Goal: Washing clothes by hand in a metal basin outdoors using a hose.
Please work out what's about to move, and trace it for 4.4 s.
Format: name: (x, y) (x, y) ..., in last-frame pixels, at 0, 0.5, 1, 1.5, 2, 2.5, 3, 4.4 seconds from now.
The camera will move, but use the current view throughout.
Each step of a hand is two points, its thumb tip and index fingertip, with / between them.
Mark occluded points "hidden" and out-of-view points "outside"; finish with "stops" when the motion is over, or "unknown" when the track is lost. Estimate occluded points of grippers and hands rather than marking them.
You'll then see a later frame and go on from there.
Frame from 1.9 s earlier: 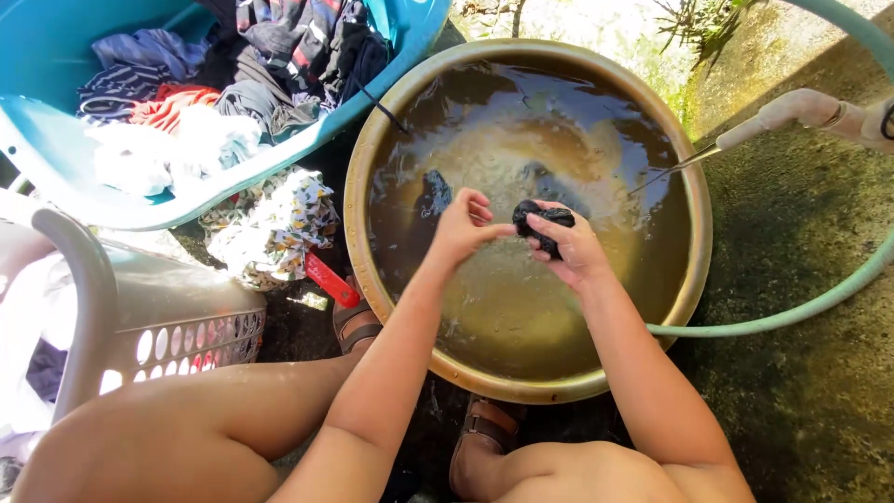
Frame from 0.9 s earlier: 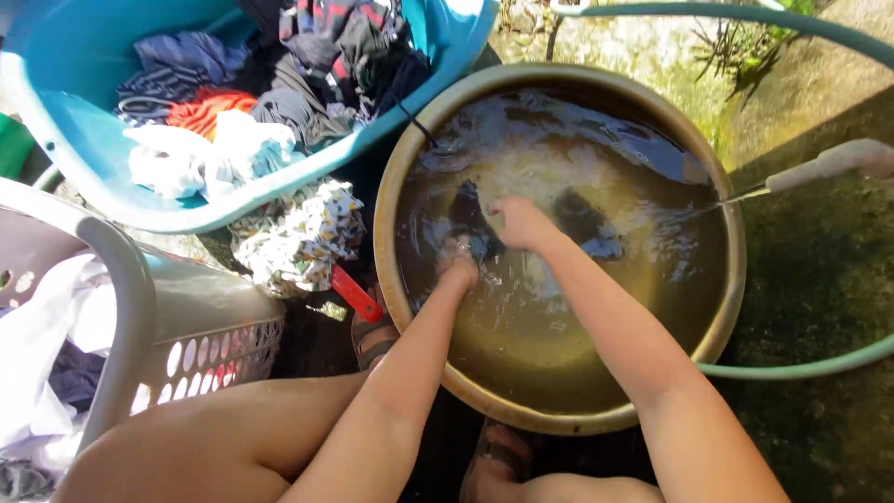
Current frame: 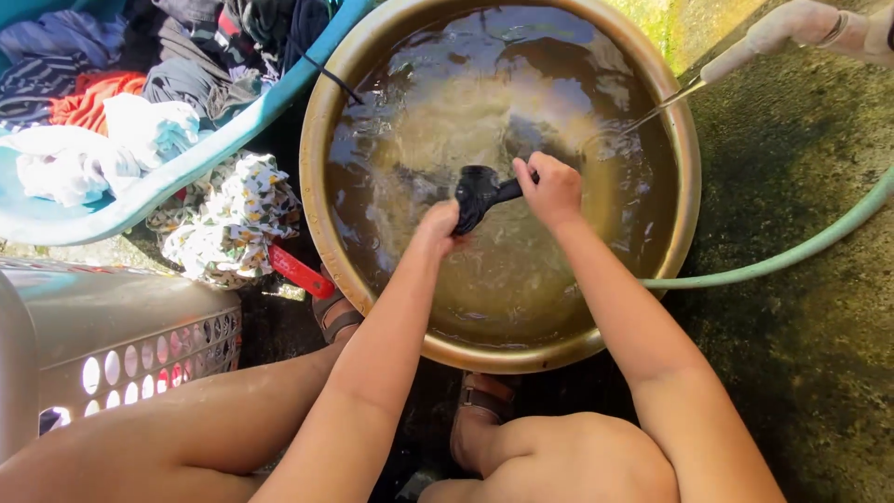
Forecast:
black sock: (481, 194) (476, 222) (501, 182) (493, 194) (494, 195) (484, 211) (504, 212) (507, 230)
left hand: (474, 196)/(475, 210) (446, 187)/(455, 212) (478, 211)/(482, 209) (490, 210)/(485, 198) (479, 213)/(472, 204) (467, 212)/(453, 198) (488, 198)/(491, 197) (496, 192)/(501, 204)
right hand: (513, 165)/(524, 179) (488, 189)/(486, 205) (497, 199)/(498, 203) (512, 190)/(509, 189) (500, 210)/(518, 210) (490, 227)/(500, 216) (516, 203)/(523, 190) (481, 174)/(493, 195)

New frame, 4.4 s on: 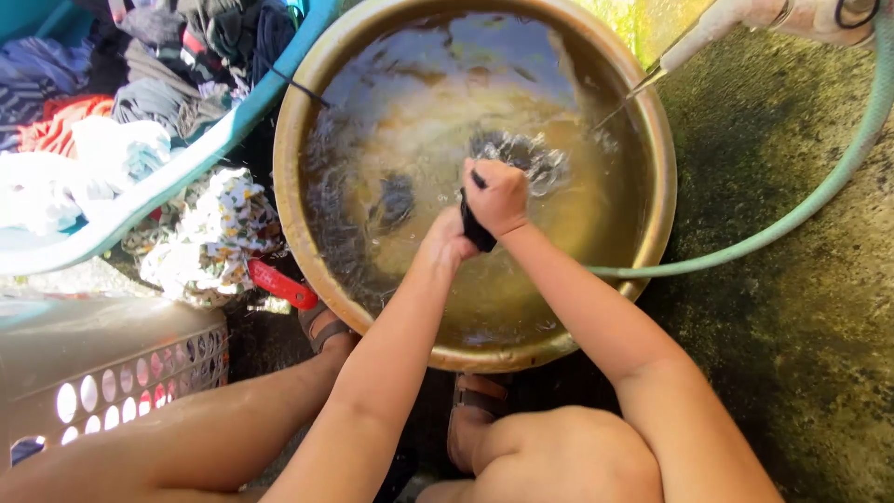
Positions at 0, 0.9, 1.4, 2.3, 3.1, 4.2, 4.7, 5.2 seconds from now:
black sock: (478, 224) (515, 180) (527, 219) hidden hidden hidden hidden hidden
black sock: (520, 156) (520, 156) (520, 156) (518, 166) (474, 222) (471, 184) (467, 212) (484, 222)
left hand: (473, 189)/(479, 199) (504, 162)/(492, 160) (420, 182)/(403, 166) (418, 209)/(418, 203) (469, 199)/(486, 208) (458, 194)/(453, 194) (456, 210)/(446, 197) (469, 219)/(466, 203)
right hand: (453, 172)/(467, 191) (547, 130)/(500, 125) (518, 177)/(522, 201) (498, 201)/(517, 174) (477, 203)/(476, 189) (483, 198)/(479, 199) (478, 213)/(483, 214) (498, 212)/(504, 215)

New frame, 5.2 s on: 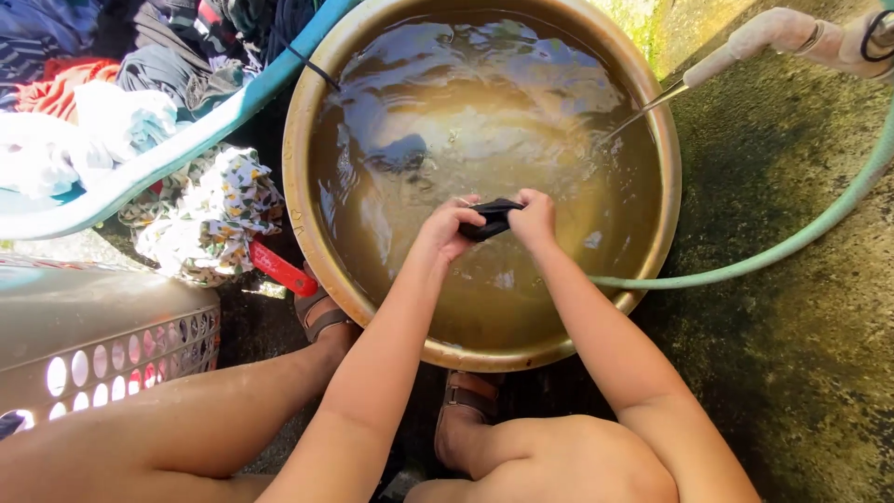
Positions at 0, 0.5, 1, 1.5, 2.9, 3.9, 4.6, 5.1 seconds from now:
black sock: (490, 218) (470, 206) (480, 209) (461, 210) (445, 130) hidden hidden hidden
black sock: (400, 155) (400, 155) (400, 155) (400, 155) (407, 142) (460, 176) (482, 184) (479, 191)
left hand: (473, 215)/(471, 198) (448, 190)/(463, 187) (447, 199)/(449, 208) (416, 183)/(425, 194) (417, 169)/(414, 163) (446, 168)/(448, 175) (468, 161)/(479, 171) (459, 186)/(453, 173)
right hand: (502, 210)/(508, 214) (488, 200)/(494, 198) (520, 189)/(521, 194) (487, 198)/(485, 198) (446, 86)/(448, 101) (483, 189)/(478, 181) (490, 177)/(493, 178) (489, 191)/(502, 190)

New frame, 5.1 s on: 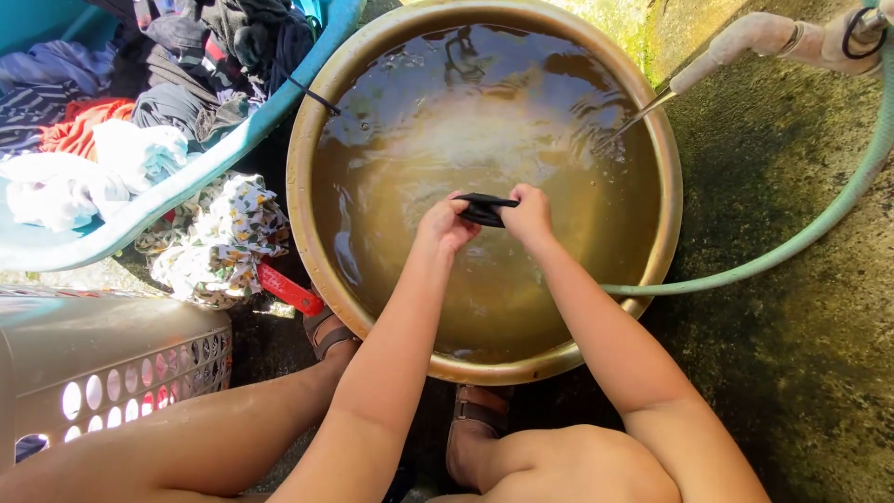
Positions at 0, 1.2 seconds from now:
left hand: (467, 204)/(461, 191) (461, 204)/(487, 206)

